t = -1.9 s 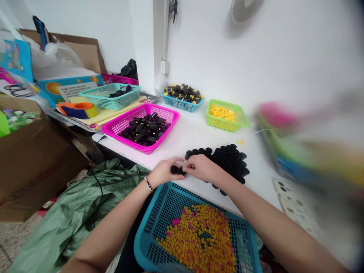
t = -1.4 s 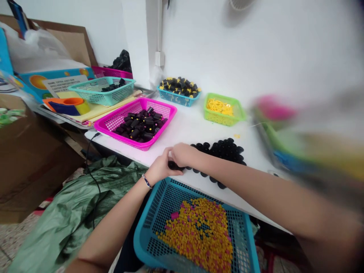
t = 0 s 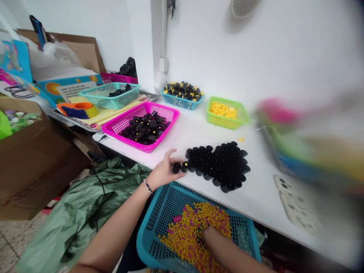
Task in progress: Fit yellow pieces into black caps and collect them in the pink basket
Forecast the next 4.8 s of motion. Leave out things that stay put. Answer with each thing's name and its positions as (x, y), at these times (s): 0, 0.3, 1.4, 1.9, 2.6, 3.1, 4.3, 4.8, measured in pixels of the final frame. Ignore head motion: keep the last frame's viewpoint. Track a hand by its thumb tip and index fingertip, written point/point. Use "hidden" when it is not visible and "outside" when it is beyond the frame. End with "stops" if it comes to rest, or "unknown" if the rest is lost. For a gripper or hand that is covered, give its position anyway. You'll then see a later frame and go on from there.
black cap: hidden hidden hidden hidden hidden hidden (191, 153) (186, 163)
left hand: (184, 176)/(177, 151) (182, 173)/(176, 150) (178, 172)/(177, 148) (180, 172)/(177, 149) (183, 173)/(178, 150) (183, 172)/(181, 153) (198, 172)/(192, 141) (192, 168)/(196, 158)

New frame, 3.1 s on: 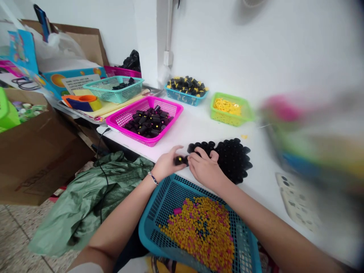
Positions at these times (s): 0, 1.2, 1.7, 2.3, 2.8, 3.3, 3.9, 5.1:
black cap: hidden (193, 147) (189, 157) (187, 161) (187, 160) (187, 161) (187, 162) (180, 159)
left hand: (185, 166)/(184, 147) (200, 166)/(195, 135) (194, 162)/(199, 153) (190, 168)/(192, 150) (191, 168)/(192, 150) (191, 169)/(191, 149) (190, 167)/(186, 157) (180, 154)/(180, 148)
right hand: (191, 161)/(189, 160) (211, 237)/(206, 239) (215, 241)/(204, 231) (220, 236)/(211, 238) (205, 193)/(200, 199) (191, 158)/(188, 161) (185, 159)/(184, 158) (218, 232)/(213, 233)

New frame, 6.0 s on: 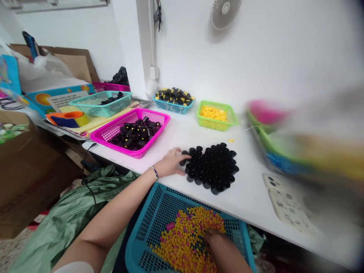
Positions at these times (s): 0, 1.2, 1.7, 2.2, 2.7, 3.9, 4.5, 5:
black cap: (183, 162) (170, 171) (167, 169) (169, 171) stops
black cap: (185, 155) (179, 172) (178, 176) stops
left hand: (185, 176)/(191, 157) (178, 179)/(182, 170) (175, 178)/(178, 166) (179, 184)/(175, 169) stops
right hand: (217, 245)/(208, 247) (212, 242)/(210, 252) (184, 172)/(182, 175) (179, 172)/(180, 177) (177, 171)/(178, 171) (178, 174)/(178, 174) (180, 173)/(178, 172) (173, 174)/(176, 173)

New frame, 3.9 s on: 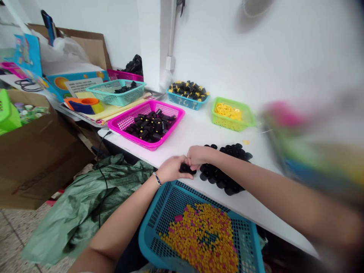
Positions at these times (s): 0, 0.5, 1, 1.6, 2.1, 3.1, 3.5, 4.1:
left hand: (194, 179)/(188, 166) (193, 179)/(189, 166) (193, 179)/(189, 166) (193, 179)/(188, 166) (193, 179)/(188, 166) (193, 174)/(187, 162) (195, 172)/(192, 161) (194, 172)/(192, 162)
right hand: (194, 171)/(193, 170) (195, 170)/(193, 168) (188, 170)/(191, 170) (194, 171)/(191, 171) (193, 170)/(190, 167) (190, 167)/(188, 162) (200, 228)/(193, 227) (204, 225)/(198, 228)

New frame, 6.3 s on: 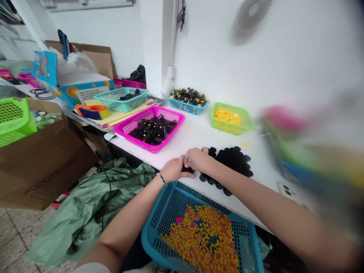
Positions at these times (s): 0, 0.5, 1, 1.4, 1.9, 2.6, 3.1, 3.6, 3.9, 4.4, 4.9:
black cap: (185, 168) (184, 168) (184, 167) (185, 168) (185, 169) (185, 168) (186, 168) (185, 168) (185, 165) (196, 192) (220, 210)
small yellow piece: hidden hidden hidden hidden hidden hidden hidden hidden (185, 163) (195, 190) (214, 205)
left hand: (194, 176)/(187, 161) (194, 176)/(188, 160) (193, 175)/(188, 160) (194, 177)/(187, 161) (195, 177)/(187, 161) (195, 177)/(186, 161) (194, 178)/(186, 161) (195, 176)/(187, 161) (194, 172)/(189, 160) (209, 218)/(198, 171) (206, 206)/(218, 201)
right hand: (187, 164)/(188, 167) (188, 169)/(187, 166) (189, 167)/(186, 167) (187, 165)/(186, 164) (187, 167)/(184, 165) (184, 167)/(185, 161) (186, 168)/(187, 162) (187, 167)/(184, 163) (187, 152)/(186, 152) (205, 198)/(201, 186) (224, 218)/(225, 202)

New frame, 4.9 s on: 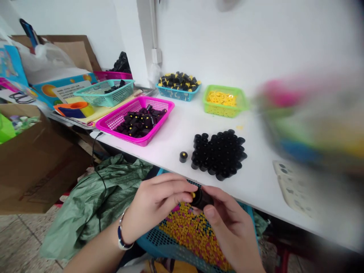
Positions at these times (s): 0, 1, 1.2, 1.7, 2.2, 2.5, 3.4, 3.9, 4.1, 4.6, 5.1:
black cap: (200, 199) (201, 202) (204, 199) (200, 201) (193, 193) (197, 197) (195, 210) (197, 200) (192, 198) (179, 156) hidden
small yellow piece: (193, 195) (193, 196) (194, 193) (192, 192) (191, 190) (197, 194) hidden hidden (194, 192) (178, 156) hidden
left hand: (185, 196)/(197, 190) (187, 199)/(195, 192) (185, 201)/(196, 191) (182, 201)/(193, 202) (185, 205)/(192, 192) (194, 213)/(198, 191) (197, 217)/(201, 201) (198, 215)/(203, 185) (196, 203)/(197, 190) (188, 158)/(187, 148) (185, 140)/(185, 111)
right hand: (206, 207)/(206, 190) (203, 215)/(211, 197) (204, 213)/(211, 195) (201, 213)/(205, 201) (197, 204)/(201, 188) (207, 196)/(196, 183) (202, 201)/(193, 196) (199, 194)/(193, 194) (205, 188)/(196, 178) (199, 211)/(192, 206) (215, 237)/(202, 222)

